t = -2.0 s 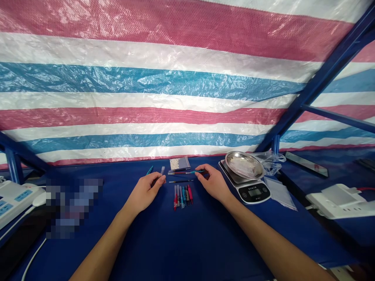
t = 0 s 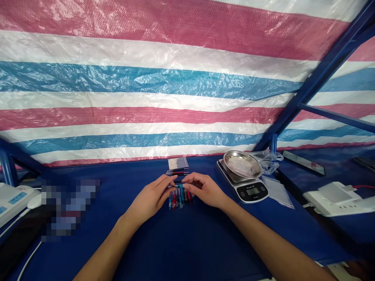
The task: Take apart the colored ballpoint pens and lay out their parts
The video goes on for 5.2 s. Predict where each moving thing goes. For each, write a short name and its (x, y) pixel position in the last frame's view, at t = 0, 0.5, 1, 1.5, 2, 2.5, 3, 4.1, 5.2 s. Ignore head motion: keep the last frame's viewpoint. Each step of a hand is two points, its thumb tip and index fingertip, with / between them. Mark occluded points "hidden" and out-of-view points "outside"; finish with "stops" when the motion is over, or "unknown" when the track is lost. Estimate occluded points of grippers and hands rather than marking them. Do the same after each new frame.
clear pen barrel with red grip: hidden (167, 181) (167, 180) (167, 180) (167, 181) (164, 178) (159, 173) (163, 192) (155, 181)
blue pen top: hidden (185, 179) (187, 177) (187, 178) (185, 180) (191, 171) (194, 170) hidden hidden
left hand: (172, 189)/(179, 177) (169, 184)/(171, 182) (167, 182)/(169, 181) (165, 182)/(169, 181) (167, 183)/(169, 182) (164, 181)/(165, 181) (157, 176)/(155, 179) (162, 198)/(150, 205) (154, 184)/(156, 182)
right hand: (185, 185)/(184, 181) (190, 175)/(189, 180) (189, 178)/(188, 174) (187, 183)/(187, 172) (189, 179)/(188, 175) (194, 169)/(194, 171) (198, 167)/(197, 168) (196, 189)/(201, 192) (175, 174)/(174, 177)

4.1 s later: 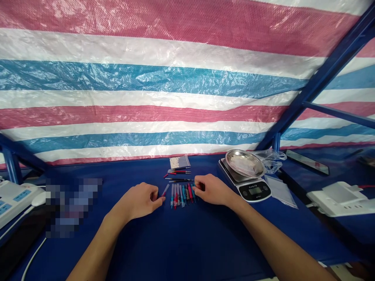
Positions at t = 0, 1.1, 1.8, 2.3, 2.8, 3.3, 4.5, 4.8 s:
clear pen barrel with red grip: (165, 191) (157, 180) (158, 181) (158, 181) (158, 180) (160, 178) (169, 199) (169, 199)
left hand: (164, 197)/(152, 203) (156, 183)/(158, 181) (156, 184)/(161, 181) (157, 182)/(162, 179) (162, 179)/(164, 177) (165, 178)/(167, 177) (171, 183)/(170, 188) (165, 178)/(166, 179)
right hand: (198, 188)/(203, 191) (176, 173)/(175, 176) (174, 173)/(174, 176) (175, 173)/(174, 177) (175, 173)/(175, 178) (175, 174)/(173, 178) (195, 177)/(192, 177) (196, 176)/(194, 178)

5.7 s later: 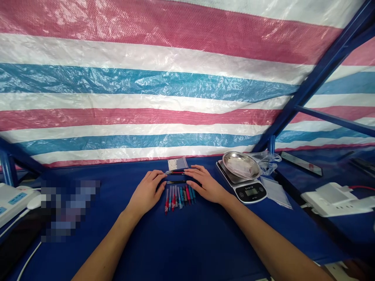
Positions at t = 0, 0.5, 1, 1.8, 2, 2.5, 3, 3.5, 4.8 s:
clear pen barrel with red grip: (166, 201) (166, 201) (164, 194) (165, 200) (165, 200) (161, 190) (161, 192) (167, 190) (166, 182)
red ink refill: (176, 173) (177, 174) (193, 173) (198, 175) (194, 177) (186, 182) (179, 185) (181, 186) (178, 176)
pink pen top: (187, 194) (187, 194) (187, 194) (187, 194) (187, 194) (187, 194) (187, 194) (187, 194) (194, 179)
left hand: (165, 182)/(169, 176) (166, 190)/(165, 188) (164, 192)/(164, 189) (161, 187)/(161, 184) (165, 189)/(162, 186) (159, 193)/(162, 187) (165, 191)/(164, 187) (168, 193)/(168, 189) (167, 185)/(176, 177)
right hand: (189, 183)/(183, 174) (192, 180)/(185, 174) (201, 175)/(198, 175) (206, 180)/(202, 179) (202, 181)/(196, 180) (195, 184)/(187, 181) (193, 186)/(184, 183) (194, 186)/(184, 183) (201, 185)/(193, 172)

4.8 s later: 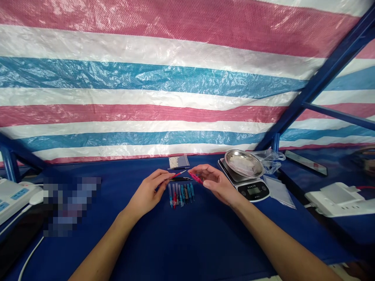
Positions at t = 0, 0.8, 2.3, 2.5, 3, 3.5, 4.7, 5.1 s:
clear pen barrel with red grip: (168, 180) (170, 182) (169, 182) (170, 183) (171, 184) (176, 188) (138, 170) (133, 176)
pink pen top: (196, 177) (193, 173) (187, 179) (188, 181) (190, 182) (191, 186) (144, 161) (140, 169)
left hand: (168, 182)/(177, 175) (170, 184)/(179, 179) (174, 184)/(174, 181) (175, 185)/(176, 182) (175, 186)/(176, 183) (179, 191)/(182, 187) (144, 166)/(144, 160) (143, 173)/(139, 168)
right hand: (203, 183)/(195, 170) (201, 169)/(198, 172) (194, 181)/(192, 179) (195, 179)/(195, 186) (193, 185)/(193, 183) (193, 177)/(200, 199) (195, 175)/(194, 186) (193, 181)/(189, 181)

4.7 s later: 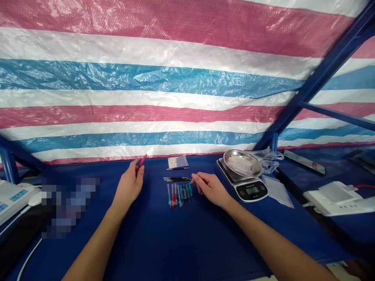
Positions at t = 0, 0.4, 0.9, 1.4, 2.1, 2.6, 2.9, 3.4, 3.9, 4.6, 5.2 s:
clear pen barrel with red grip: (137, 171) (132, 177) (130, 190) stops
pink pen top: (142, 162) (138, 169) (143, 172) stops
clear pen barrel with blue grip: (169, 196) (169, 196) (165, 185) (162, 185) (160, 186) (164, 183) (157, 175) (158, 175) (157, 175) (160, 177) (162, 177)
blue ink refill: (175, 180) (175, 180) (176, 180) (177, 180) (176, 183) (177, 180) (165, 164) (163, 162) (164, 163) (168, 167) (170, 169)
left hand: (143, 167)/(142, 161) (141, 174)/(137, 169) (166, 188)/(165, 184) (162, 186)/(162, 182) (161, 187)/(163, 181) (168, 182)/(169, 178) (161, 172)/(159, 165) (162, 173)/(161, 163) (163, 173)/(163, 167) (167, 175)/(166, 172) (168, 176)/(167, 174)
right hand: (193, 175)/(193, 186) (192, 182)/(187, 181) (193, 181)/(187, 181) (193, 181)/(188, 182) (193, 181)/(187, 182) (193, 180)/(186, 178) (191, 189)/(187, 178) (173, 225)/(168, 192) (170, 216)/(164, 215) (169, 225)/(163, 220) outside/(152, 273)

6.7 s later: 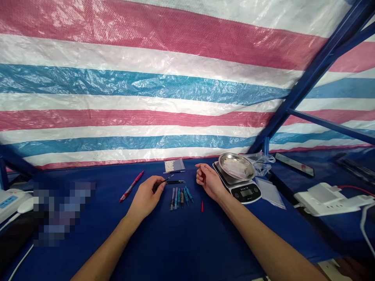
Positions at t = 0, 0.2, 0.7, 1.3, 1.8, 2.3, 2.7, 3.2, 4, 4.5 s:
clear pen barrel with blue grip: (160, 184) (160, 184) (160, 189) (153, 191) stops
blue ink refill: (169, 177) (168, 179) (170, 187) (165, 188) (165, 188) (165, 188) hidden hidden hidden hidden
clear pen barrel with red grip: (200, 173) (201, 173) (203, 167) (203, 169) (203, 171) (199, 174) (193, 183) (191, 181) (189, 184) (190, 187)
red pen tip cone: (202, 206) (202, 206) (202, 206) (201, 207) (199, 209) (190, 200) (182, 193) (178, 185) stops
left hand: (165, 183)/(166, 182) (164, 183)/(164, 184) (163, 190)/(165, 189) (204, 224)/(211, 213) (197, 220)/(208, 222) (192, 220)/(201, 223) (180, 195)/(181, 195) (176, 187)/(174, 184) (178, 190)/(176, 187) (178, 190)/(175, 186)
right hand: (200, 164)/(199, 166) (202, 163)/(199, 165) (204, 162)/(202, 159) (204, 161)/(197, 162) (203, 162)/(196, 164) (197, 169)/(193, 169) (188, 181)/(185, 184) (186, 181)/(186, 183) (186, 185)/(184, 186) (183, 191)/(180, 189)

